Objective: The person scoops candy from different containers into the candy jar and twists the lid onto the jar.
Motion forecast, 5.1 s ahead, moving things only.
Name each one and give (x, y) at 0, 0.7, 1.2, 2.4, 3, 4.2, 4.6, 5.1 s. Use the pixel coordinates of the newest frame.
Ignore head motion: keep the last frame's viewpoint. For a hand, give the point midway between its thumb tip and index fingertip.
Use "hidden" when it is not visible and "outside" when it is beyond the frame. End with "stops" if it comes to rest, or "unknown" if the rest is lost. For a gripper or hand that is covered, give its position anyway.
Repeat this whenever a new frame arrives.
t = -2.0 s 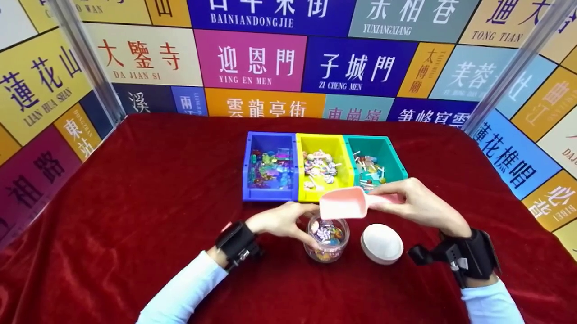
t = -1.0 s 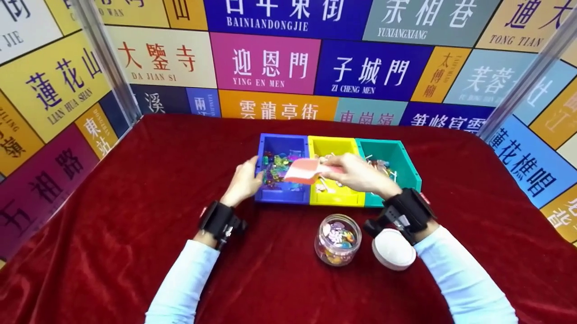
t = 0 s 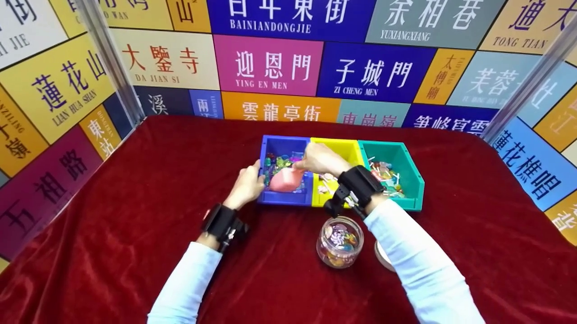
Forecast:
pink plastic scoop: (288, 178) (287, 180) (283, 180) (282, 170) (282, 169) (297, 160) (306, 157) (333, 160)
scoopful of colorful translucent candies: hidden hidden hidden (280, 163) (280, 164) (291, 156) (299, 152) (324, 157)
left hand: (268, 164) (268, 164) (268, 164) (269, 165) (268, 164) (268, 163) (273, 157) (293, 162)
right hand: (305, 165) (304, 167) (303, 175) (294, 176) (292, 164) (311, 172) (324, 167) (353, 168)

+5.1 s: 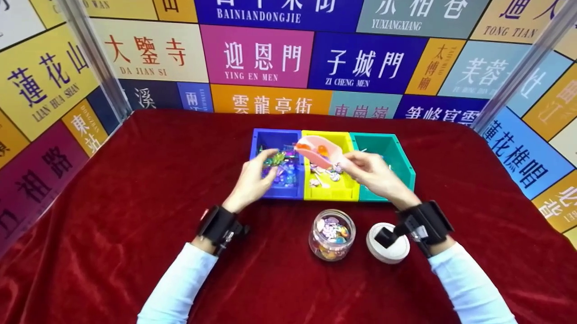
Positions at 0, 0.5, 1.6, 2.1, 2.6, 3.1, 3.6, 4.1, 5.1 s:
pink plastic scoop: (325, 153) (344, 174) (364, 219) (364, 218) (365, 216) (373, 208) (363, 203) (323, 166) (286, 176)
scoopful of colorful translucent candies: (316, 149) (333, 171) (354, 222) (352, 223) (333, 230) stops
left hand: (284, 156) (322, 190) (336, 223) stops
right hand: (344, 161) (368, 178) (391, 216) (387, 213) (384, 211) (393, 205) (388, 199) (346, 166) (303, 176)

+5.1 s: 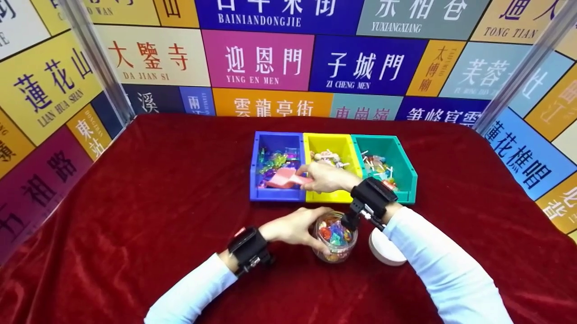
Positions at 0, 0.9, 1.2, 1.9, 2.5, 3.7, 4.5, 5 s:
white round jar lid: (389, 246) (389, 246) (389, 246) (382, 226) (342, 226) (334, 231) stops
right hand: (305, 178) (359, 188) (381, 225) (379, 219) (341, 222) (331, 230) (335, 229) (336, 230)

